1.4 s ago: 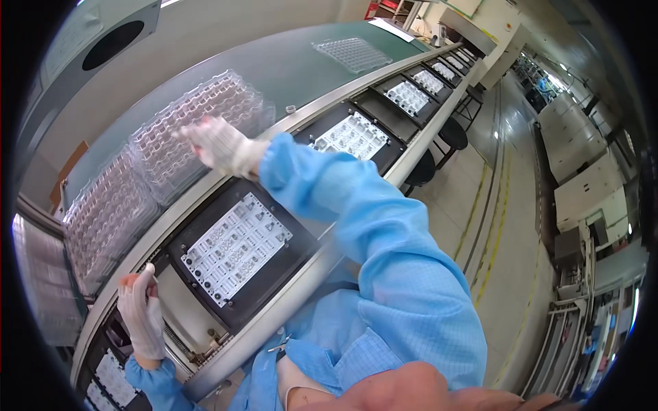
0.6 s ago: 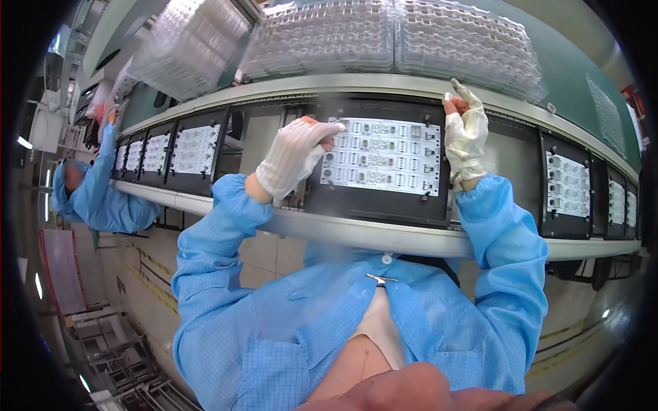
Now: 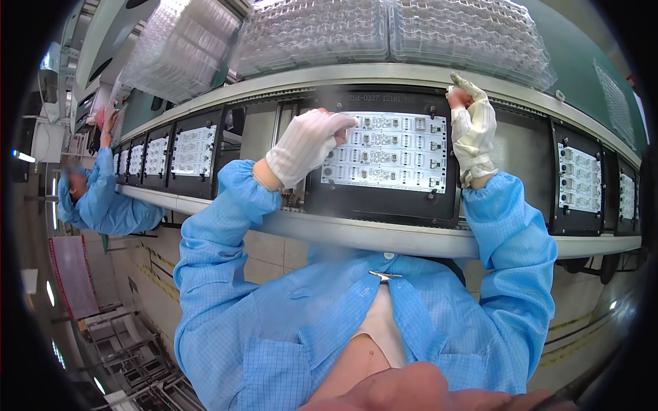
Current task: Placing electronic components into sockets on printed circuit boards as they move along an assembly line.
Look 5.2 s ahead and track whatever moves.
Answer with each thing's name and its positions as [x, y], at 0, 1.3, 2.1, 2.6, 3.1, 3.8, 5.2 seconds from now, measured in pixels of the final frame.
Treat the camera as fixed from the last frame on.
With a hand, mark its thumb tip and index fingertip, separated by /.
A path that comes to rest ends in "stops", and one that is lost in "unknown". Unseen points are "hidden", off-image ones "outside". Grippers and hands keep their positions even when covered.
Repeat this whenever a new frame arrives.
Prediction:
small electronic component: [450, 90] [431, 129] hidden hidden hidden hidden [423, 115]
left hand: [332, 139]/[351, 124] [349, 136]/[360, 117] [334, 115]/[345, 100] [251, 36]/[258, 23] [242, 41]/[249, 25] [277, 132]/[299, 113] [353, 141]/[374, 127]
right hand: [450, 96]/[457, 82] [444, 140]/[429, 101] [441, 142]/[410, 119] [458, 137]/[435, 114] [495, 29]/[487, 13] [431, 78]/[426, 62] [460, 95]/[466, 82]

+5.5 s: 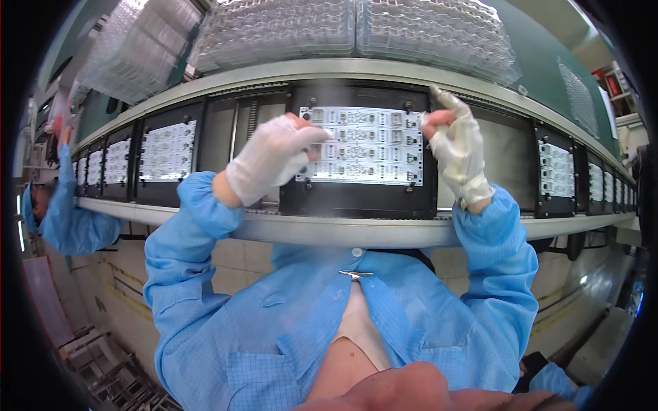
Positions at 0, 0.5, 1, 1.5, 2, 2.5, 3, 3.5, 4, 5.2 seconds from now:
small electronic component: [424, 120] [384, 162] [382, 153] stops
small electronic component: hidden hidden hidden hidden hidden [223, 140] [311, 178] hidden hidden [304, 165]
small electronic component: hidden hidden hidden hidden hidden hidden hidden [416, 114] [410, 130] [389, 169]
left hand: [309, 153]/[323, 137] [289, 125]/[303, 112] [296, 142]/[314, 130] [228, 66]/[234, 53] [181, 66]/[192, 48] [220, 150]/[230, 121] [307, 181]/[325, 165] [300, 188]/[319, 175] [293, 187]/[322, 171] [288, 160]/[298, 146]
right hand: [425, 131]/[432, 97] [407, 174]/[376, 143] [408, 170]/[379, 142] [412, 174]/[392, 152] [465, 47]/[457, 24] [495, 49]/[492, 28] [485, 38]/[478, 13] [428, 121]/[415, 91] [418, 137]/[416, 107] [405, 189]/[378, 158]

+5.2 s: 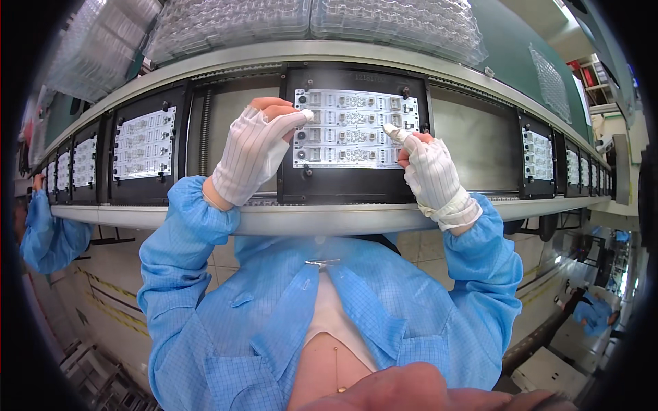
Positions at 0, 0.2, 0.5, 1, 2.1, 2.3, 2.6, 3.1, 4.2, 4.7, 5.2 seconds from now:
black carrier with white circuit board panel: [356, 129] [356, 129] [356, 129] [356, 129] [356, 129] [356, 129] [356, 129] [356, 129] [356, 129] [356, 129] [407, 129]
left hand: [290, 131]/[305, 115] [287, 135]/[303, 120] [283, 150]/[304, 133] [282, 187]/[292, 183] [320, 120]/[332, 104] [319, 129]/[344, 115] [330, 138]/[354, 124] [353, 158]/[357, 143] [348, 143]/[376, 136] [336, 128]/[363, 113] [317, 118]/[340, 84]
right hand: [412, 161]/[388, 128] [413, 162]/[387, 132] [415, 160]/[386, 130] [414, 163]/[390, 136] [389, 111]/[372, 91] [402, 119]/[383, 99] [403, 128]/[385, 111] [416, 147]/[396, 127] [429, 69]/[396, 43] [441, 85]/[410, 52] [454, 97]/[420, 61]

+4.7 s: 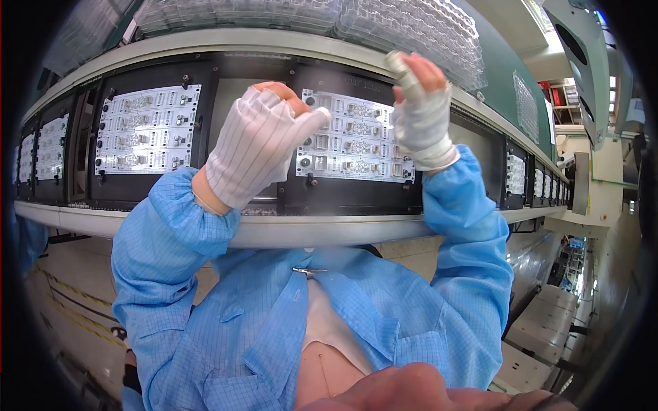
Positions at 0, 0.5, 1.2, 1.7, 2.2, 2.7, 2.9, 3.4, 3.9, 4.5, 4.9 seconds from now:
black carrier with white circuit board panel: [356, 137] [360, 132] [402, 139] [350, 130] [350, 130] [350, 130] [350, 130] [343, 133] [358, 128] [442, 149] [468, 173]
black carrier with white circuit board panel: [148, 130] [148, 130] [148, 130] [148, 130] [148, 130] [148, 130] [148, 130] [148, 130] [148, 130] [148, 130] [168, 136]
left hand: [297, 128]/[323, 116] [280, 117]/[304, 88] [308, 142]/[328, 126] [306, 151]/[327, 135] [308, 135]/[318, 116] [304, 124]/[298, 115] [299, 122]/[300, 113] [257, 150]/[268, 119] [287, 160]/[306, 130] [183, 108]/[177, 80] [126, 121]/[114, 109]
right hand: [395, 95]/[372, 65] [406, 106]/[380, 73] [376, 88]/[349, 53] [375, 63]/[343, 33] [395, 57]/[384, 23] [393, 130]/[384, 95] [373, 146]/[364, 107] [403, 139]/[422, 112] [404, 131]/[414, 103] [375, 139]/[371, 122] [403, 75]/[400, 53]

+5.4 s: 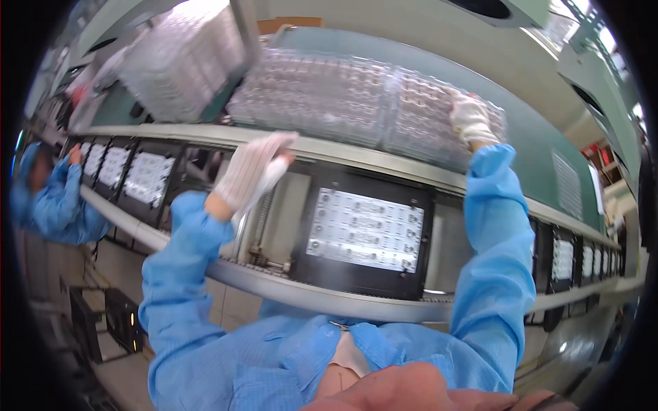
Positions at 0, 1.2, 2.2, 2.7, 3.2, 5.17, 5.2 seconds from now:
small electronic component: hidden [431, 192] [410, 197] [413, 201] [423, 217] hidden hidden
left hand: [288, 157]/[293, 137] [347, 200]/[369, 190] [323, 198]/[347, 191] [332, 208]/[352, 203] [345, 201]/[362, 189] [327, 184]/[345, 169] [329, 194]/[347, 182]
right hand: [460, 107]/[452, 89] [434, 198]/[441, 174] [412, 203]/[416, 180] [415, 207]/[420, 182] [434, 222]/[421, 188] [397, 99]/[394, 89] [397, 97]/[394, 87]

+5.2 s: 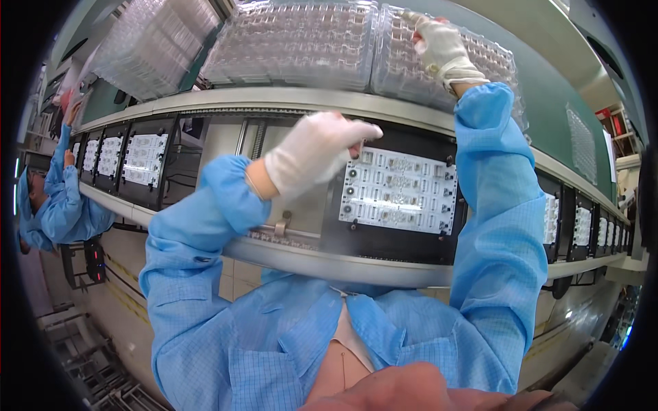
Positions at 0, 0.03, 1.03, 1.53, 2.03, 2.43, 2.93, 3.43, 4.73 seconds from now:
black carrier with white circuit board panel: [398, 190] [398, 190] [398, 190] [398, 190] [398, 190] [398, 190] [398, 190] [398, 190] [369, 179]
small electronic component: hidden hidden [429, 148] [435, 165] [439, 169] hidden hidden hidden hidden
left hand: [351, 138]/[372, 120] [355, 149]/[375, 134] [338, 164]/[362, 153] [351, 163]/[367, 153] [348, 148]/[357, 137] [325, 106]/[334, 96] [255, 88]/[265, 71] [317, 164]/[336, 150] [291, 196]/[290, 195]
right hand: [418, 43]/[414, 32] [419, 41]/[414, 30] [439, 158]/[432, 128] [443, 175]/[436, 137] [448, 176]/[431, 143] [461, 186]/[445, 166] [457, 183]/[437, 147] [460, 185]/[436, 162] [495, 107]/[485, 78]

